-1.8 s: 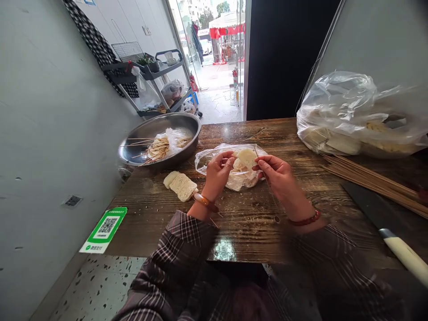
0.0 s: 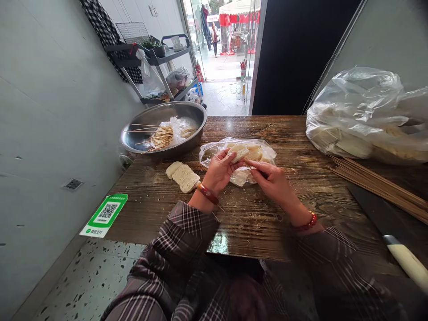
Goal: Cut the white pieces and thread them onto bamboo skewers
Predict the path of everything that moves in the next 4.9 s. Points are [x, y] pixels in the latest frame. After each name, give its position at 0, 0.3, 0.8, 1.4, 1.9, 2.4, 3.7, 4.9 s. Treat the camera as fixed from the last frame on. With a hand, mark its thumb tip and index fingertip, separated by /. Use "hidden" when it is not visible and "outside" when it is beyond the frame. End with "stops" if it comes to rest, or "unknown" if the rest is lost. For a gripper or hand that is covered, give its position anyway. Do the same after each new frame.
bamboo skewer: [257, 177] [258, 176] [259, 176] [257, 172] [260, 171] [262, 172] [256, 169] [274, 160]
white bun slice: [238, 153] [239, 153] [245, 155] [241, 155] [245, 157] [247, 158] [239, 153] [265, 140]
left hand: [240, 151]/[239, 150] [242, 152]/[239, 150] [247, 156]/[242, 152] [238, 150]/[244, 148] [242, 154]/[249, 150] [244, 154]/[250, 151] [239, 150]/[244, 149] [247, 161]/[247, 155]
right hand: [251, 170]/[242, 160] [252, 170]/[243, 162] [252, 169]/[246, 168] [250, 170]/[246, 168] [254, 170]/[250, 171] [254, 171]/[253, 171] [250, 171]/[246, 165] [270, 156]/[265, 151]

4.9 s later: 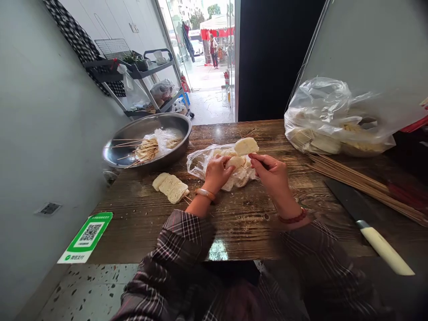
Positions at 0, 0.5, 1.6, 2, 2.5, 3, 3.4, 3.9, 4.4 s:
bamboo skewer: [256, 164] [247, 172] [243, 176] stops
white bun slice: [246, 146] [232, 162] [230, 168] [230, 166] [231, 166] [230, 165] [229, 166] [232, 166] [235, 167]
white bun slice: [235, 162] [211, 152] [212, 153] [215, 154] [219, 157] [216, 155] [214, 156] [216, 156] [217, 159]
left hand: [233, 167]/[232, 161] [212, 151]/[212, 148] [212, 152]/[214, 150] [217, 153]/[217, 149] [222, 155]/[221, 152] [209, 150]/[220, 152] [214, 153]/[220, 153] [216, 154]/[223, 155] [214, 153]/[220, 152]
right hand: [251, 160]/[247, 156] [241, 173]/[237, 170] [239, 177]/[234, 175] [239, 176]/[235, 174] [239, 176]/[235, 174] [238, 176]/[236, 174] [238, 178]/[235, 176] [237, 176]/[235, 177] [238, 176]/[237, 178]

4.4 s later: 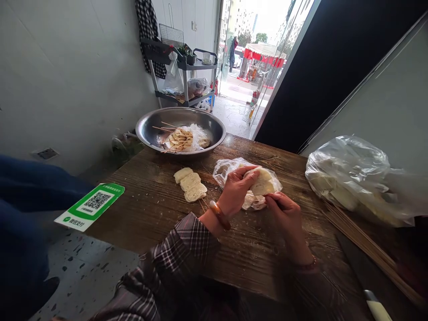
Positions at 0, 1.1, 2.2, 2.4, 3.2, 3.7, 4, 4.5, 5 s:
bamboo skewer: [271, 199] [271, 200] [271, 198] [283, 194] [289, 190] [290, 189] [278, 198] [276, 201] [274, 200]
white bun slice: [264, 187] [265, 189] [264, 187] [283, 178] [290, 175] [287, 177] [270, 187] [266, 192] [265, 192]
white bun slice: [259, 177] [261, 178] [261, 176] [280, 164] [290, 162] [285, 163] [262, 178] [257, 184] [256, 184]
small white bun slice: hidden hidden hidden hidden [259, 173] [256, 167] [247, 171] [243, 168] [244, 170]
left hand: [262, 171]/[262, 171] [266, 174]/[265, 173] [260, 169]/[258, 167] [248, 160]/[247, 162] [258, 176]/[264, 170] [262, 168]/[258, 165] [253, 171]/[248, 166] stops
right hand: [266, 198]/[263, 200] [266, 200]/[264, 203] [268, 196]/[266, 195] [283, 190]/[279, 187] [291, 186]/[285, 184] [289, 188]/[283, 185] [277, 198]/[271, 197] [273, 203]/[269, 201] [272, 202]/[268, 201]

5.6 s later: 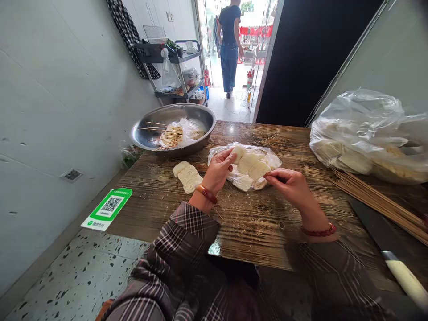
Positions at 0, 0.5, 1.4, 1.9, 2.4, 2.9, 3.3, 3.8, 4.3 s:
bamboo skewer: [268, 177] [266, 178] [262, 178] [263, 177] [271, 173] [276, 176] [210, 199] [190, 197] [199, 196]
white bun slice: [259, 170] [258, 171] [255, 171] [255, 170] [264, 165] [271, 163] [201, 190] [183, 189] [193, 185]
white bun slice: [248, 164] [248, 165] [246, 165] [246, 163] [255, 156] [264, 151] [189, 181] [171, 182] [185, 177]
small white bun slice: [238, 155] [239, 157] [240, 157] [239, 156] [250, 145] [263, 137] [193, 166] [177, 170] [188, 166]
left hand: [240, 154]/[241, 149] [239, 155]/[242, 153] [239, 155]/[242, 155] [238, 155]/[241, 155] [235, 152]/[238, 147] [230, 159]/[231, 149] [165, 175]/[167, 168] [166, 173]/[168, 168] [180, 164]/[181, 161]
right hand: [266, 178]/[263, 179] [265, 178]/[263, 179] [262, 181]/[260, 180] [263, 178]/[261, 179] [270, 176]/[270, 172] [273, 174]/[276, 172] [209, 201]/[215, 196] [188, 195]/[196, 193] [199, 206]/[207, 207]

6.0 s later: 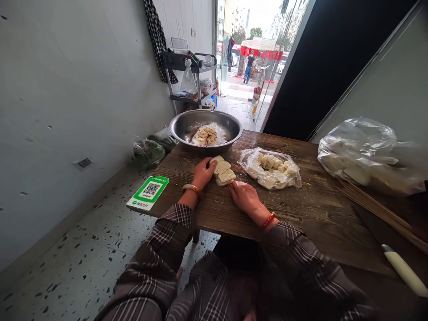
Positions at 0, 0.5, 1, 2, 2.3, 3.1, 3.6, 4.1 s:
bamboo skewer: hidden hidden hidden hidden [369, 205] [331, 179] [300, 180] [298, 181]
left hand: [215, 162]/[216, 161] [216, 160]/[214, 158] [216, 159]/[215, 158] [220, 148]/[214, 147] [252, 147]/[245, 144] [275, 167]/[275, 165] [279, 183]/[274, 188] [270, 178]/[274, 172]

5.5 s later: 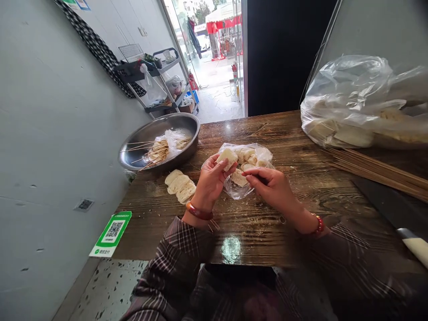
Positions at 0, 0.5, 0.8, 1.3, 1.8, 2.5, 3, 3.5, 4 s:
white bun slice: [227, 159] [225, 158] [227, 159] [229, 162] [235, 163] [228, 167] [225, 167] [236, 167] [240, 169]
left hand: [231, 159]/[225, 154] [225, 158]/[224, 153] [226, 159]/[224, 154] [230, 162]/[228, 154] [237, 165]/[234, 157] [225, 163]/[236, 160] [226, 163]/[235, 160] [230, 164]/[241, 162] [233, 166]/[243, 169]
right hand: [248, 177]/[241, 175] [246, 180]/[237, 176] [247, 180]/[238, 175] [246, 179]/[238, 175] [247, 178]/[240, 175] [246, 182]/[241, 178] [248, 182]/[246, 182] [249, 181]/[247, 182] [248, 181]/[249, 184]

